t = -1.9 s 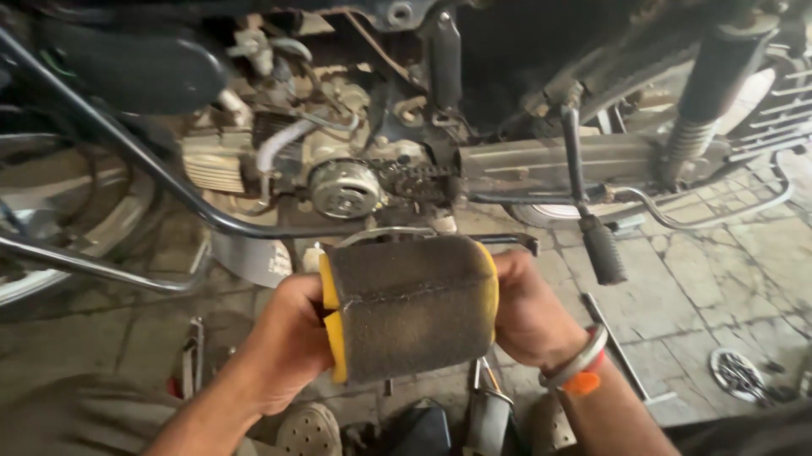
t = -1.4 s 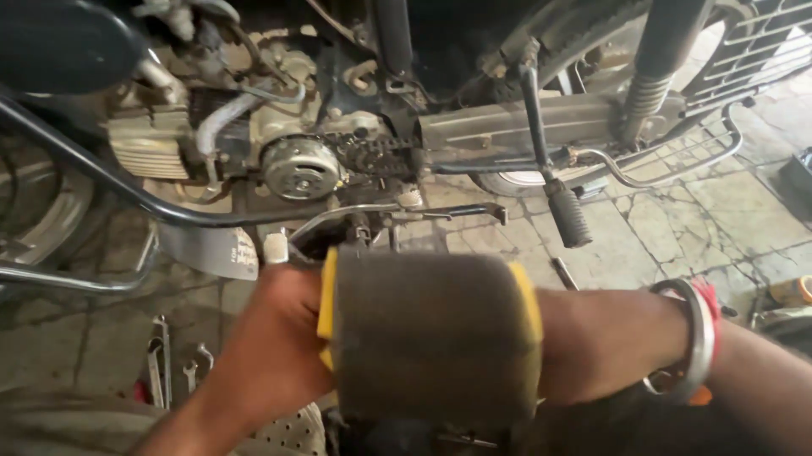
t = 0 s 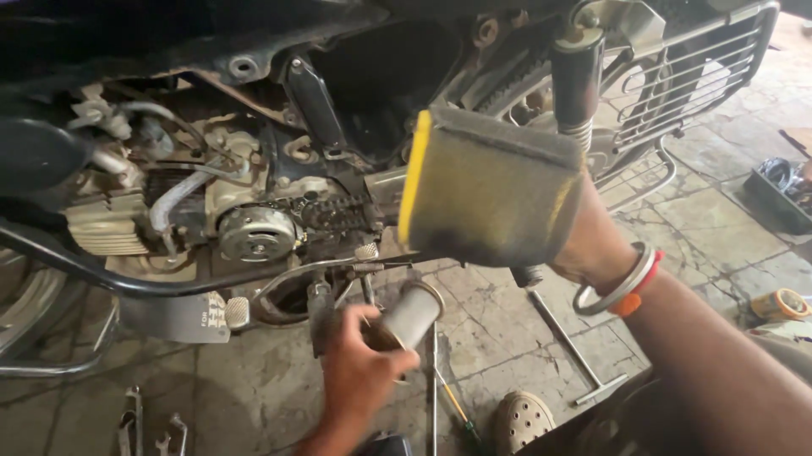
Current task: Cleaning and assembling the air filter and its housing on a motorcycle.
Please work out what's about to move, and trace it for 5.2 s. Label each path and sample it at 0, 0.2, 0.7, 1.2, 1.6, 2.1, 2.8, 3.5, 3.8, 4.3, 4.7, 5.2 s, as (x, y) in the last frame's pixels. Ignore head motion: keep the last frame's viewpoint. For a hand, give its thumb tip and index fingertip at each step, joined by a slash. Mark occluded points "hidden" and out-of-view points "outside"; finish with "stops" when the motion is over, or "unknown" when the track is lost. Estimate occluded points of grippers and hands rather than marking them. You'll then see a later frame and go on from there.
grey and yellow foam air filter sleeve: (488, 187) (509, 178) (438, 232) (426, 241) (391, 271) (414, 293) (414, 290) (402, 308) (383, 304) (390, 335) (379, 340) (372, 347)
metal mesh filter core with brass end cap: (406, 319) (327, 285) (295, 263) (304, 275) (273, 288) (270, 295) (281, 336) (279, 341) (264, 347) (275, 346) (277, 358) (262, 360)
left hand: (415, 358)/(377, 315) (315, 318)/(287, 268) (205, 280)/(242, 242) (235, 282)/(259, 273) (222, 274)/(248, 284) (209, 288)/(240, 295) (219, 321)/(274, 302) (235, 322)/(290, 311) (219, 316)/(267, 311) (243, 315)/(278, 301) (268, 330)/(291, 302) (252, 316)/(274, 313)
right hand: (496, 222)/(504, 157) (513, 214)/(510, 144) (450, 266)/(403, 188) (434, 281)/(415, 205) (437, 290)/(407, 263) (499, 335)/(450, 311) (467, 316)/(418, 297) (440, 308)/(427, 299) (460, 298)/(432, 280) (475, 348)/(473, 360) (391, 344)/(374, 318) (358, 389)/(342, 376)

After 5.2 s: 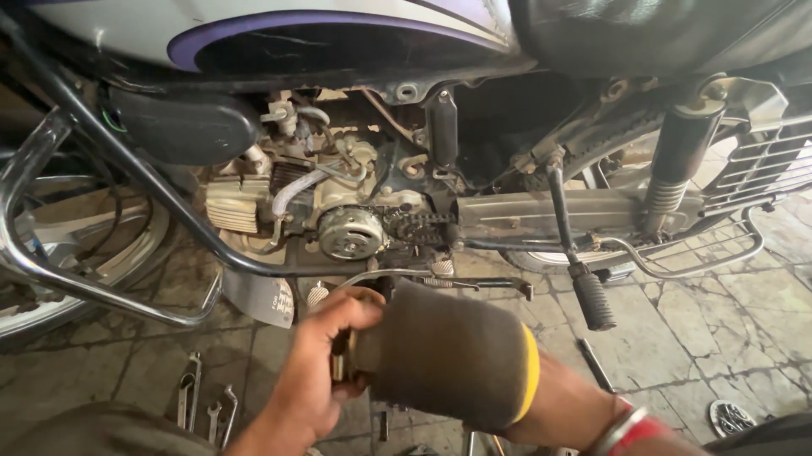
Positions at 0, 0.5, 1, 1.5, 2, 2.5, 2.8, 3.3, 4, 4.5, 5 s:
grey and yellow foam air filter sleeve: (450, 355) (493, 348) (484, 344) (505, 309) (489, 347) (474, 391) (460, 395) (476, 348) (468, 362) (455, 339) (486, 308)
metal mesh filter core with brass end cap: (355, 348) (394, 347) (385, 335) (464, 373) (392, 344) (398, 362) (379, 349) (375, 349) (385, 349) (381, 370) (424, 356)
left hand: (361, 305)/(376, 305) (402, 348)/(416, 318) (406, 363)/(404, 291) (486, 395)/(443, 307) (433, 374)/(373, 279) (417, 393)/(393, 310) (383, 355)/(388, 316) (374, 335)/(377, 306) (408, 369)/(370, 289) (416, 398)/(390, 307) (420, 401)/(383, 313)
right hand: (436, 392)/(416, 377) (545, 337)/(548, 311) (528, 400)/(518, 385) (576, 386)/(505, 361) (587, 447)/(535, 385) (519, 364)/(518, 353) (504, 387)/(496, 366) (546, 323)/(534, 306) (508, 409)/(490, 390) (552, 329)/(482, 322) (537, 276)/(516, 286)

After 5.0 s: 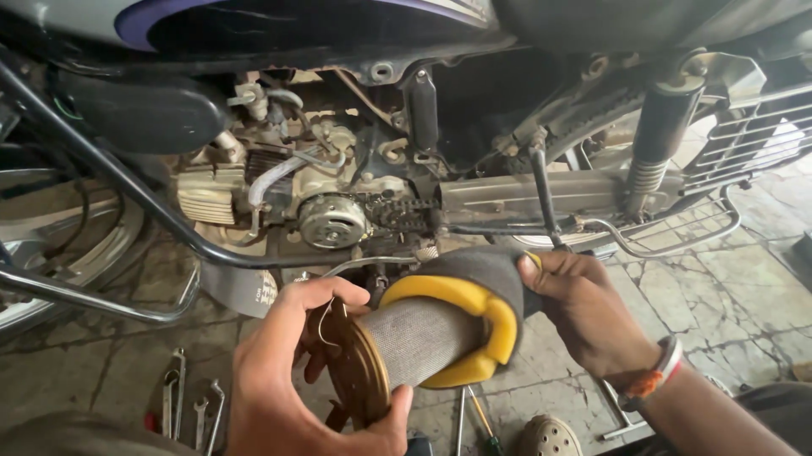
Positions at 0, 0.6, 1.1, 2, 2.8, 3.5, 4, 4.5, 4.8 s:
grey and yellow foam air filter sleeve: (472, 298) (456, 318) (455, 344) (450, 353) (397, 368) (457, 346) (459, 364) (407, 369) (427, 352)
metal mesh filter core with brass end cap: (403, 347) (347, 326) (348, 342) (344, 335) (331, 324) (373, 338) (354, 341) (336, 344) (324, 345)
left hand: (399, 394)/(360, 303) (347, 324)/(329, 259) (336, 312)/(342, 278) (359, 330)/(361, 285) (331, 306)/(347, 287) (375, 311)/(370, 278) (450, 397)/(386, 282) (365, 303)/(354, 291) (328, 291)/(370, 291)
right hand: (523, 264)/(502, 275) (554, 308)/(500, 288) (538, 359)/(521, 342) (528, 335)/(512, 314) (445, 407)/(427, 386) (517, 358)/(514, 326) (511, 389)/(513, 357) (477, 451)/(489, 365) (480, 415)/(456, 343)

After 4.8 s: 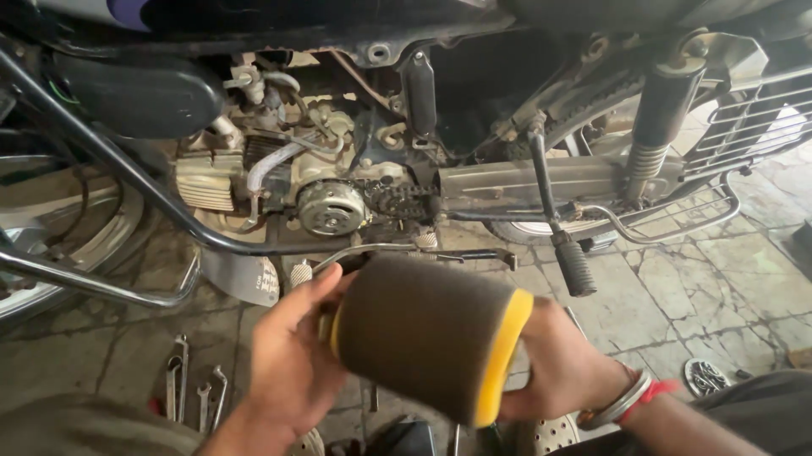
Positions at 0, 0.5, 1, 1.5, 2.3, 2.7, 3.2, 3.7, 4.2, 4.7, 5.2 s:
grey and yellow foam air filter sleeve: (429, 336) (436, 321) (420, 358) (457, 356) (415, 321) (411, 296) (437, 315) (423, 314) (381, 310) (378, 319) (376, 327)
metal mesh filter core with brass end cap: (326, 329) (403, 340) (471, 349) hidden hidden hidden hidden hidden (448, 312) (441, 325) (442, 336)
left hand: (330, 275)/(371, 276) (358, 284)/(408, 289) (345, 287)/(372, 298) (378, 299)/(410, 298) (357, 275)/(404, 277) (343, 263)/(391, 265) (350, 264)/(383, 275) (352, 257)/(387, 271) (311, 236)/(364, 253) (313, 242)/(360, 265) (318, 245)/(352, 270)
right hand: (481, 398)/(458, 327) (520, 410)/(507, 331) (500, 428)/(487, 410) (543, 436)/(511, 365) (437, 345)/(441, 268) (467, 282)/(451, 227) (494, 252)/(458, 243) (504, 252)/(448, 250) (476, 364)/(454, 276) (458, 377)/(434, 289) (443, 385)/(419, 304)

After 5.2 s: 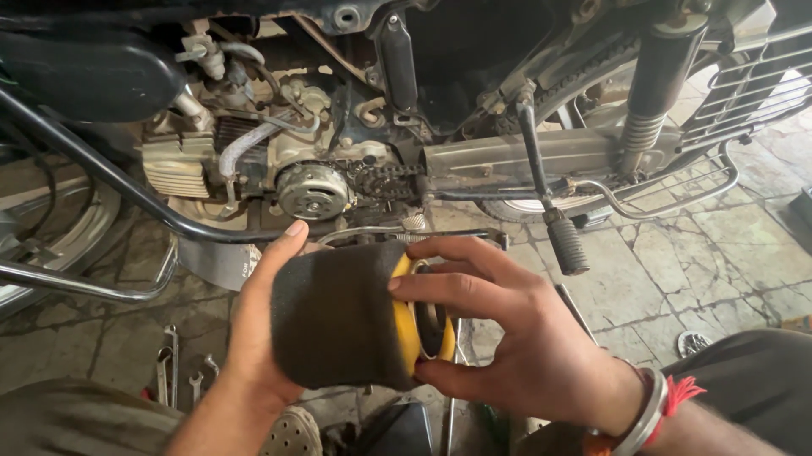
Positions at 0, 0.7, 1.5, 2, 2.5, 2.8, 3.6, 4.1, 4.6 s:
grey and yellow foam air filter sleeve: (355, 317) (348, 304) (333, 296) (345, 298) (350, 310) (356, 310) (349, 309) (357, 321) (363, 335)
metal mesh filter core with brass end cap: (429, 323) (422, 294) (403, 280) (412, 282) (416, 303) (420, 302) (413, 301) (426, 312) (435, 333)
left hand: (293, 231)/(331, 256) (283, 225)/(340, 243) (271, 226)/(323, 233) (286, 233)/(334, 244) (295, 235)/(353, 245) (300, 236)/(353, 249) (300, 242)/(346, 246) (302, 240)/(358, 257) (309, 241)/(357, 271)
right hand: (426, 377)/(397, 292) (440, 378)/(422, 246) (424, 339)/(438, 259) (490, 340)/(434, 260) (488, 330)/(438, 256) (485, 347)/(431, 262) (432, 348)/(437, 266) (454, 366)/(448, 242) (436, 407)/(424, 266)

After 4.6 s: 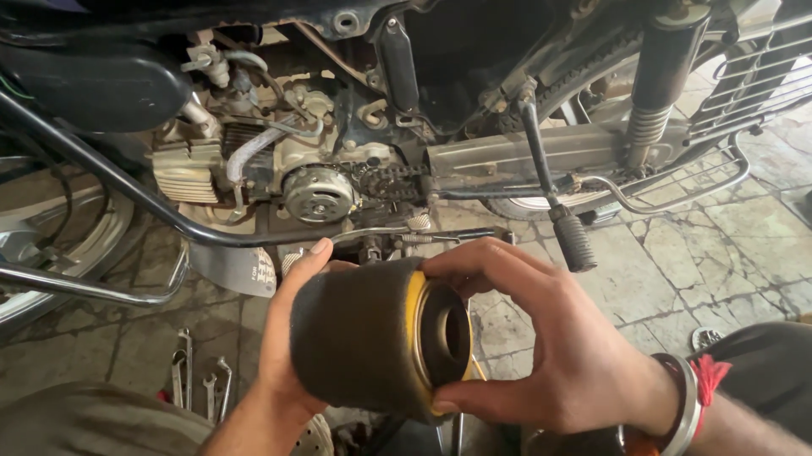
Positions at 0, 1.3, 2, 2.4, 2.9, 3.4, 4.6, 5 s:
grey and yellow foam air filter sleeve: (370, 337) (372, 337) (373, 337) (361, 329) (373, 326) (424, 265) (447, 105) (495, 99)
metal mesh filter core with brass end cap: (443, 334) (443, 334) (447, 333) (435, 326) (453, 323) (495, 262) (472, 90) (524, 77)
left hand: (316, 246)/(364, 274) (315, 243)/(364, 275) (318, 243)/(365, 273) (300, 231)/(344, 264) (311, 238)/(352, 262) (298, 228)/(360, 239) (498, 114)/(428, 48) (533, 125)/(501, 44)
right hand: (443, 406)/(428, 267) (440, 417)/(427, 265) (454, 399)/(434, 272) (435, 419)/(430, 264) (440, 376)/(440, 258) (506, 265)/(482, 240) (455, 167)/(490, 40) (505, 131)/(521, 58)

